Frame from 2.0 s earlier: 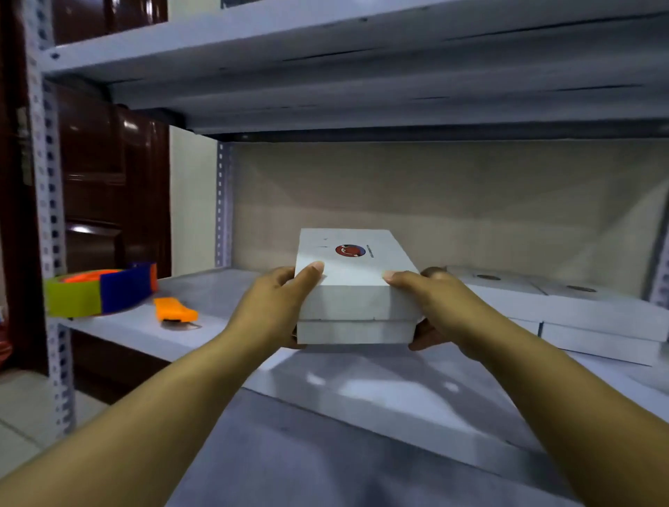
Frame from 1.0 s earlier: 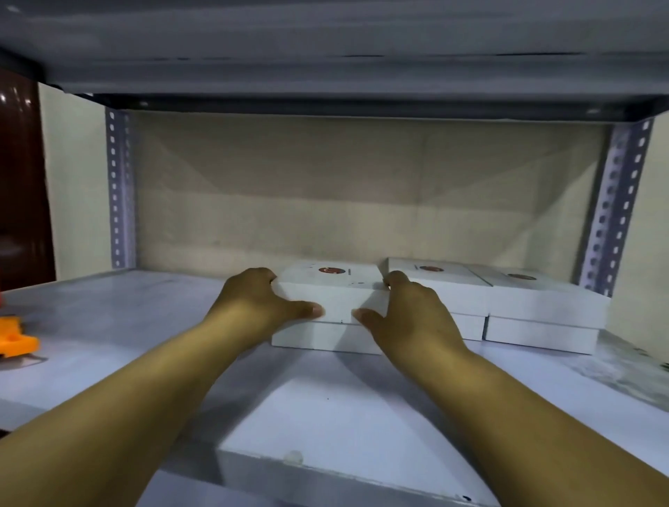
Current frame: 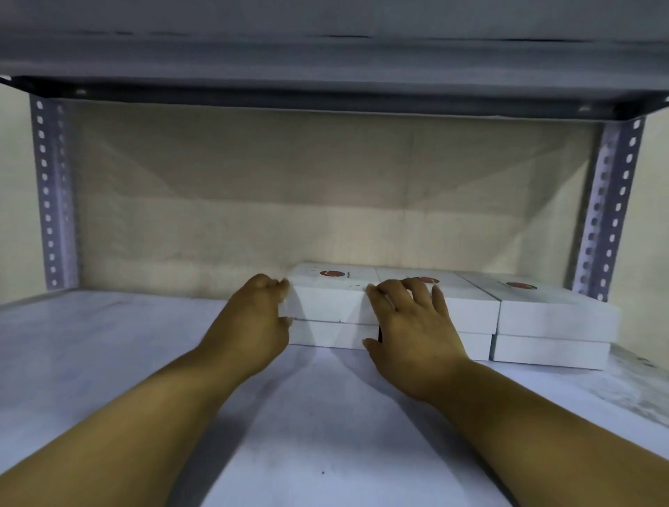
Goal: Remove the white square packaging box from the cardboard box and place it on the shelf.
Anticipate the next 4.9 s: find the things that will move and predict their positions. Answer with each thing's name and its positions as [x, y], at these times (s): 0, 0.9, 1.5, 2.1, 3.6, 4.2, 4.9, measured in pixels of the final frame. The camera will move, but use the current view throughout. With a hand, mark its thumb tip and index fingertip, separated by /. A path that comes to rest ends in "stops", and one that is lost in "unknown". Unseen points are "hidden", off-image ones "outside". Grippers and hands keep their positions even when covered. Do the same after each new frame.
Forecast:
left hand: [291, 309]/[283, 267] [286, 311]/[278, 314] outside unknown
right hand: [363, 328]/[366, 272] [354, 298]/[360, 295] [90, 499]/outside unknown

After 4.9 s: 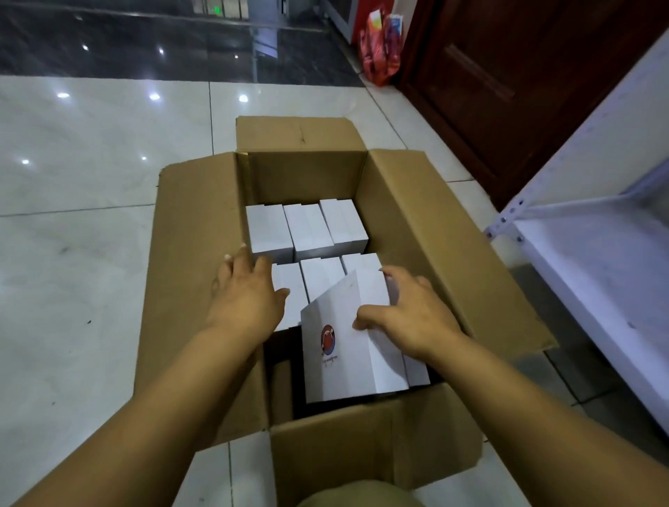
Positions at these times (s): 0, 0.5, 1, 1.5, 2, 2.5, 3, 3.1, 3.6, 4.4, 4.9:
white square box with round logo: [355, 340] [467, 242] [605, 201] outside hidden hidden hidden outside outside outside outside
left hand: [286, 283]/[268, 253] [400, 258]/[367, 260] [538, 210]/[516, 202] outside unknown
right hand: [356, 313]/[380, 266] [480, 257]/[560, 228] [650, 256]/outside outside unknown

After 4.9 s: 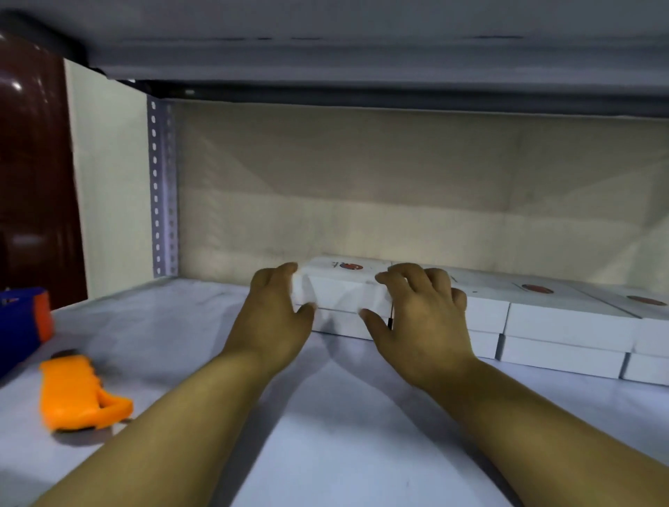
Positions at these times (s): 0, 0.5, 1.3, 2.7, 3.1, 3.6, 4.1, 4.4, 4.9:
left hand: [311, 296]/[293, 256] [285, 318]/[274, 297] unknown
right hand: [362, 310]/[375, 274] [358, 301]/[363, 286] unknown

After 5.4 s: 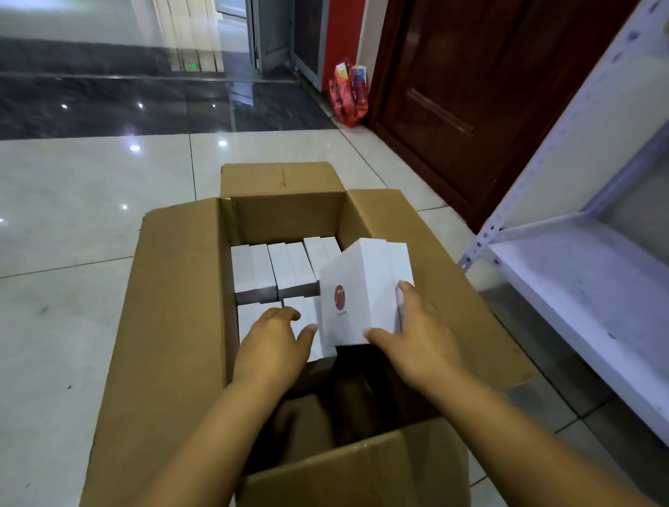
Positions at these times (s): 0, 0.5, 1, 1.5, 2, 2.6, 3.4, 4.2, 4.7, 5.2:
white square box with round logo: [365, 291] [377, 249] [382, 215] [455, 208] outside hidden outside outside outside outside
left hand: [313, 316]/[297, 305] [348, 281]/[352, 287] [351, 259]/[334, 234] [393, 233]/[374, 204] outside unknown
right hand: [363, 326]/[395, 279] [378, 317]/[460, 234] [402, 304]/[489, 215] [522, 251]/[526, 224] outside unknown

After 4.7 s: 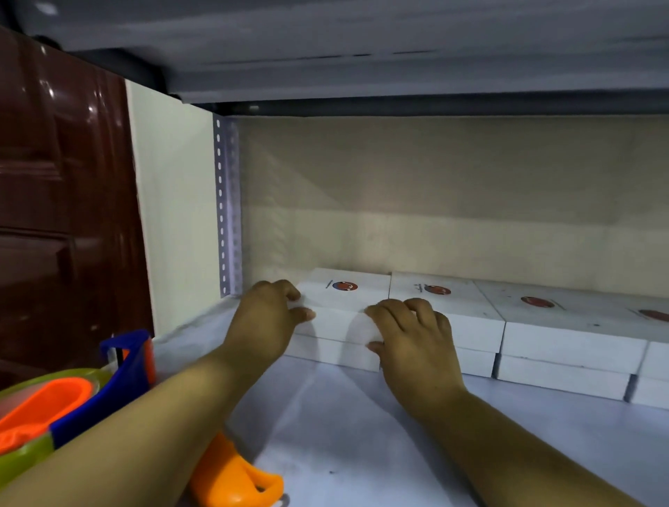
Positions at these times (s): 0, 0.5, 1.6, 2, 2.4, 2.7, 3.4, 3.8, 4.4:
white square box with round logo: [337, 316] [343, 307] [328, 403] hidden hidden hidden hidden hidden hidden
left hand: [313, 304]/[297, 289] [319, 291]/[308, 293] [216, 409]/[219, 418] unknown
right hand: [379, 356]/[376, 319] [378, 362]/[383, 304] [323, 376]/[339, 383] unknown

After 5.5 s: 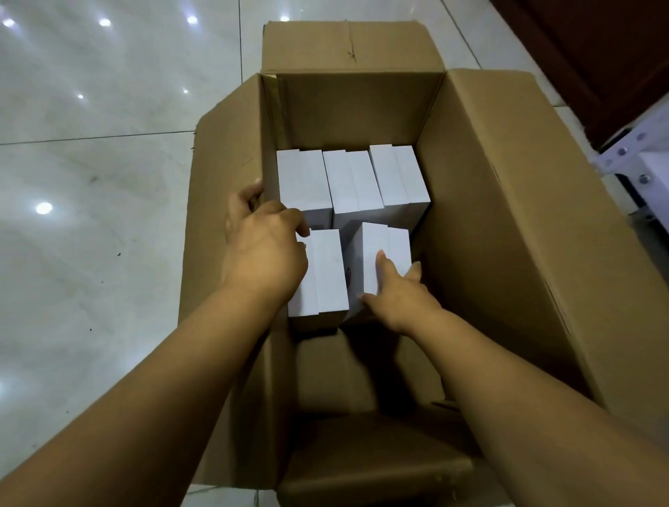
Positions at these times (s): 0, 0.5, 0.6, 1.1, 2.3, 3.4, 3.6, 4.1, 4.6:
white square box with round logo: [378, 267] [391, 284] [401, 276] [489, 196] [660, 57] hidden hidden hidden hidden
left hand: [289, 237]/[297, 226] [292, 236]/[300, 231] [297, 236]/[299, 233] [391, 218]/[387, 260] [495, 89]/[476, 75] unknown
right hand: [363, 293]/[379, 250] [389, 288]/[414, 248] [401, 287]/[429, 241] [471, 251]/[566, 171] outside unknown

